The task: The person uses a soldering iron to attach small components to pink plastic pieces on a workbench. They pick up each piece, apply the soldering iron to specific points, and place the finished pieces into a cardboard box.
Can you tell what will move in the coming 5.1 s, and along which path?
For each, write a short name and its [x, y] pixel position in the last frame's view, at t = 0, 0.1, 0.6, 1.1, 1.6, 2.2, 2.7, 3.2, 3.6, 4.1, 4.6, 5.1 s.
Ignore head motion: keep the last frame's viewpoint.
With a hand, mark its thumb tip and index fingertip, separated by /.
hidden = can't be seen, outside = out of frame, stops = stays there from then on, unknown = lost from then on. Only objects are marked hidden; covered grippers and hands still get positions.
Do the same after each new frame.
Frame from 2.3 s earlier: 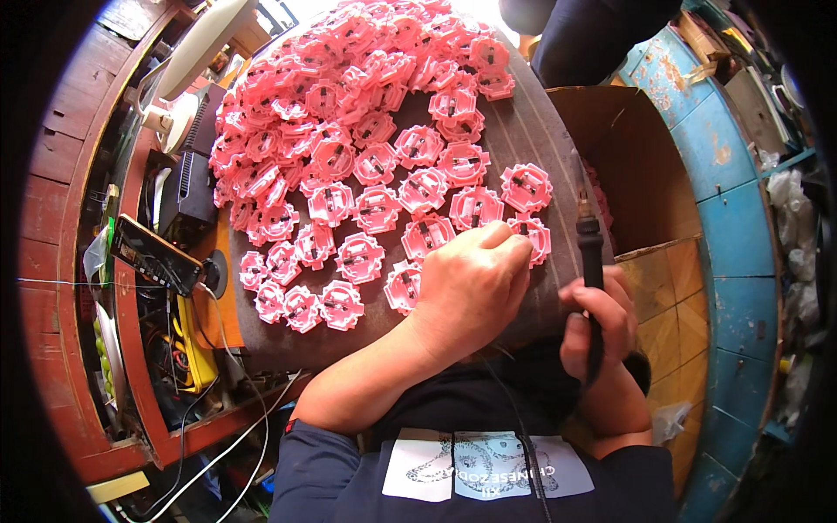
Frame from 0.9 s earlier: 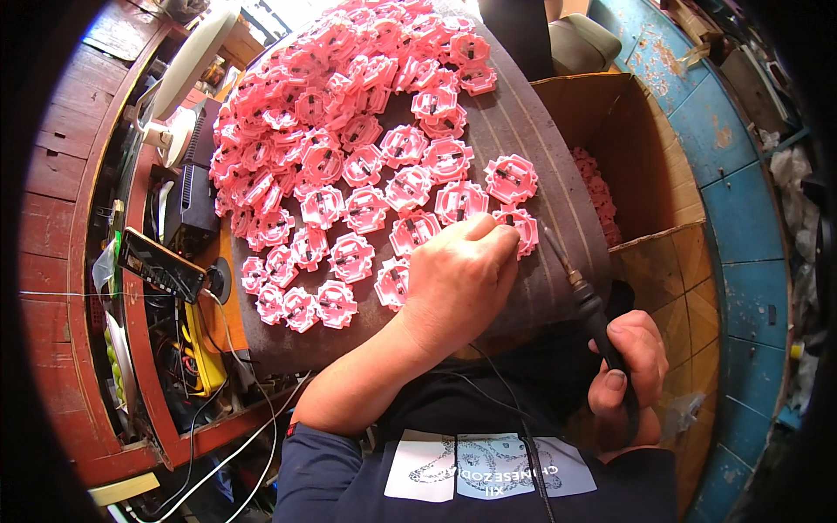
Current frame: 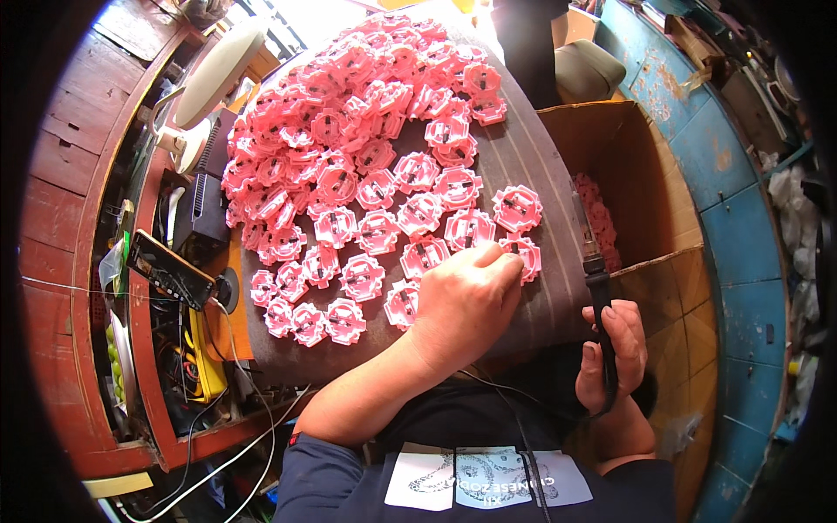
black soldering iron: [598, 284] [597, 283] [611, 228] [581, 204] [603, 197] [625, 199] [618, 205] [622, 257] [612, 274] [608, 273] [602, 260] [605, 251]
pink plastic piece: [519, 259] [518, 259] [518, 258] [521, 258] [532, 258] [554, 245] [545, 250] [551, 247] stops
pink plastic piece: hidden hidden hidden hidden [463, 299] [463, 299] [463, 299] [463, 299] [474, 291] [510, 287] stops
left hand: [513, 278]/[513, 273] [514, 278]/[513, 273] [511, 278]/[512, 272] [513, 279]/[515, 271] [381, 421]/[382, 403] [341, 371]/[336, 367] [330, 369]/[329, 375] [356, 397]/[343, 389] [478, 326]/[491, 298] [503, 326]/[513, 292] [517, 320]/[523, 289] [516, 316]/[522, 295]
right hand: [581, 343]/[601, 310] [580, 339]/[601, 308] [551, 298]/[569, 275] [522, 286]/[539, 248] [544, 274]/[568, 232] [567, 260]/[588, 224] [553, 268]/[576, 236] [536, 318]/[568, 297] [530, 334]/[558, 318] [521, 322]/[546, 316] [531, 310]/[543, 309] [532, 309]/[557, 292]

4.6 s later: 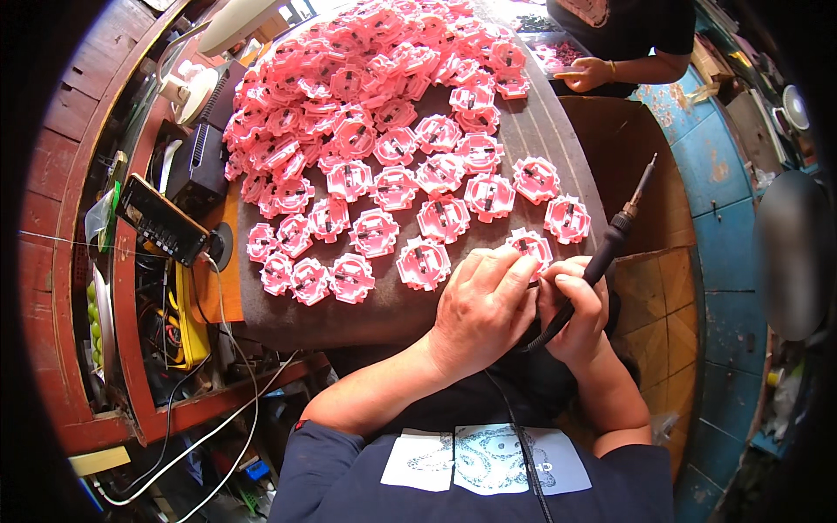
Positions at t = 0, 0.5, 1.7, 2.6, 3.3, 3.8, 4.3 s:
black soldering iron: [615, 235] [616, 228] [611, 229] [618, 264] [588, 333] [575, 339] [577, 339]
right hand: [541, 280]/[558, 276] [541, 280]/[570, 263] [540, 284]/[567, 266] [557, 338]/[580, 309] [589, 380]/[605, 362] [581, 382]/[593, 366] [579, 383]/[596, 369]

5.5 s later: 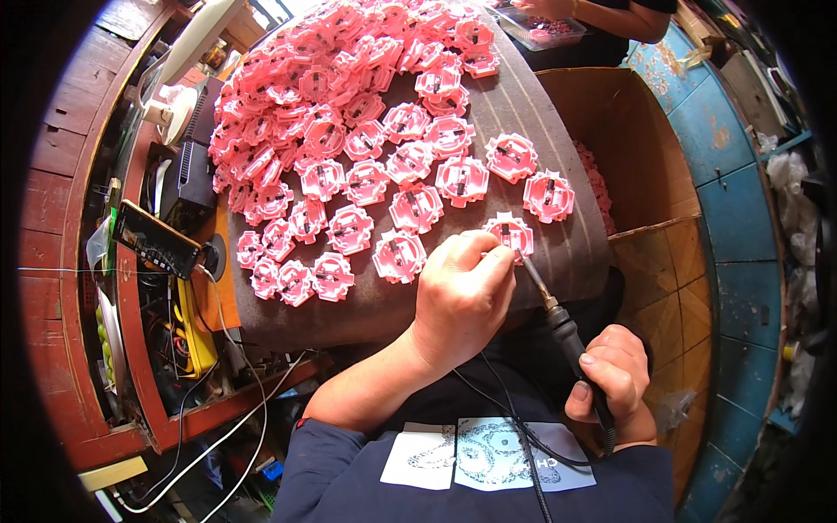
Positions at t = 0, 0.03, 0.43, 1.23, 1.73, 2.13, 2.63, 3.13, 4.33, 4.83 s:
black soldering iron: [564, 327] [566, 327] [599, 280] [580, 123] [562, 110] [591, 100] [585, 113] [601, 180] [621, 226] [612, 226]
pink plastic piece: [511, 157] [511, 157] [511, 157] [511, 157] [511, 157] [511, 157] [510, 144] [538, 208] [535, 224] [533, 226]
pink plastic piece: [507, 238] [508, 238] [507, 238] [507, 237] [512, 236] [528, 223] hidden hidden hidden hidden
left hand: [506, 268]/[513, 255] [506, 268]/[513, 255] [505, 268]/[512, 255] [505, 266]/[511, 255] [510, 269]/[515, 254] [527, 254]/[529, 242] [530, 196]/[524, 173] [532, 237]/[530, 225] [538, 249]/[543, 237] [529, 256]/[537, 243]
right hand: [573, 374]/[584, 359] [575, 374]/[587, 358] [581, 341]/[604, 317] [544, 188]/[552, 148] [538, 167]/[536, 130] [563, 163]/[567, 126] [554, 179]/[565, 140] [552, 235]/[566, 217] [548, 264]/[570, 259] [552, 281]/[573, 268]

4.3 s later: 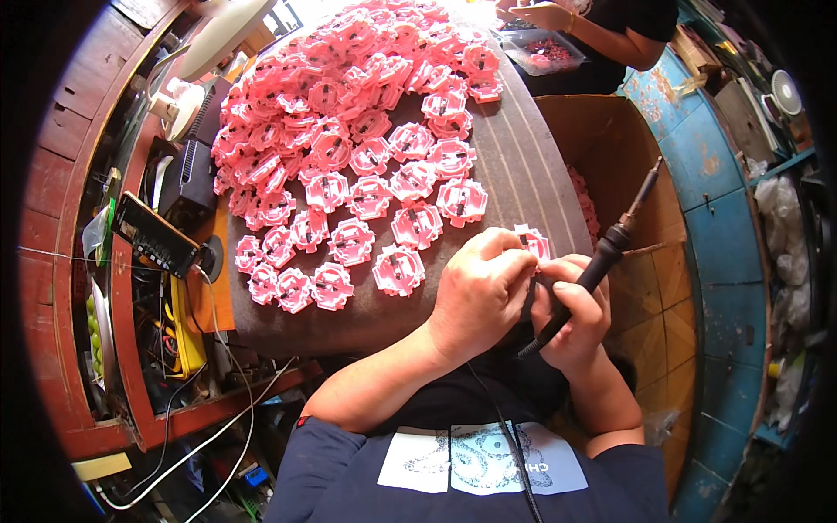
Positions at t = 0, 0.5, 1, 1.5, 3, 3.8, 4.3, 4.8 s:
black soldering iron: [608, 250] [600, 249] [596, 321] [578, 333] [582, 330] [575, 331] stops
right hand: [538, 283]/[560, 279] [542, 299]/[562, 288] [588, 372]/[601, 336] [580, 374]/[588, 349] [586, 375]/[594, 346] [578, 368]/[586, 346] stops

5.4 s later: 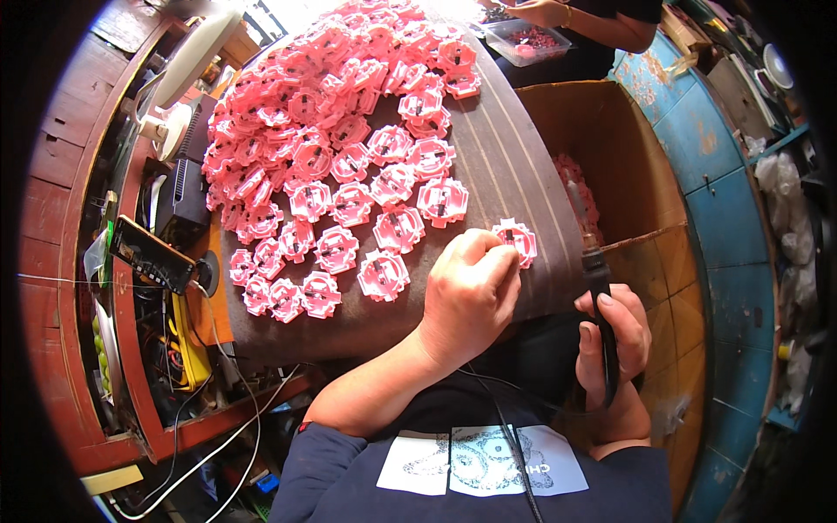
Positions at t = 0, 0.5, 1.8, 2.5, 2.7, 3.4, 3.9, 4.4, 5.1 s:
black soldering iron: [598, 276] [584, 231] [595, 249] [550, 233] [555, 232] [569, 231] [593, 250] [579, 259] [587, 262]
pink plastic piece: [514, 243] [513, 244] [527, 221] stops
pink plastic piece: [442, 200] [442, 200] [478, 224] [493, 261] [493, 258] [475, 243] [475, 112] stops
pink plastic piece: [398, 229] [398, 229] [398, 229] [398, 229] [398, 229] [398, 229] [398, 229] [436, 231] [462, 103]
left hand: [510, 269]/[514, 257] [515, 270]/[512, 262] [479, 257]/[485, 233] [475, 298]/[494, 272] [483, 298]/[497, 268] [485, 275]/[481, 262] [459, 138]/[459, 128] [448, 269]/[456, 239] [459, 123]/[458, 115]
right hand: [581, 317]/[600, 297] [542, 285]/[558, 261] [547, 296]/[568, 279] [518, 277]/[531, 265] [519, 276]/[531, 264] [526, 285]/[543, 268] [548, 297]/[569, 284] [538, 306]/[557, 295] [545, 312]/[563, 301]

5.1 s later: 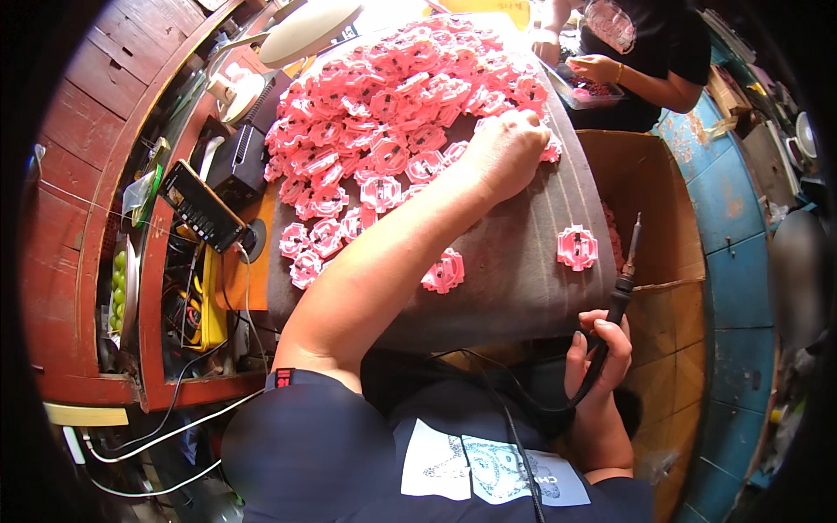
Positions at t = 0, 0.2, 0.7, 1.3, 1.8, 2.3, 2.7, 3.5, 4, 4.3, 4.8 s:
black soldering iron: [621, 294] [627, 304] [571, 288] [571, 270] [575, 256] [564, 272] [566, 270] [569, 349] stops
pink plastic piece: [442, 269] [465, 269] [516, 267] [527, 271] stops
left hand: [532, 154]/[533, 146] [512, 219]/[515, 203] [505, 301]/[526, 272] [524, 304]/[538, 282] [528, 296]/[535, 283] [524, 296]/[528, 284] stops
right hand: [577, 333]/[597, 323] [583, 341]/[603, 332] [529, 325]/[545, 314] [539, 307]/[546, 292] [539, 297]/[550, 284] [530, 309]/[538, 297] [531, 310]/[542, 296] [567, 388]/[575, 360] [569, 387]/[573, 363] [569, 385]/[573, 361] [574, 388]/[580, 363]

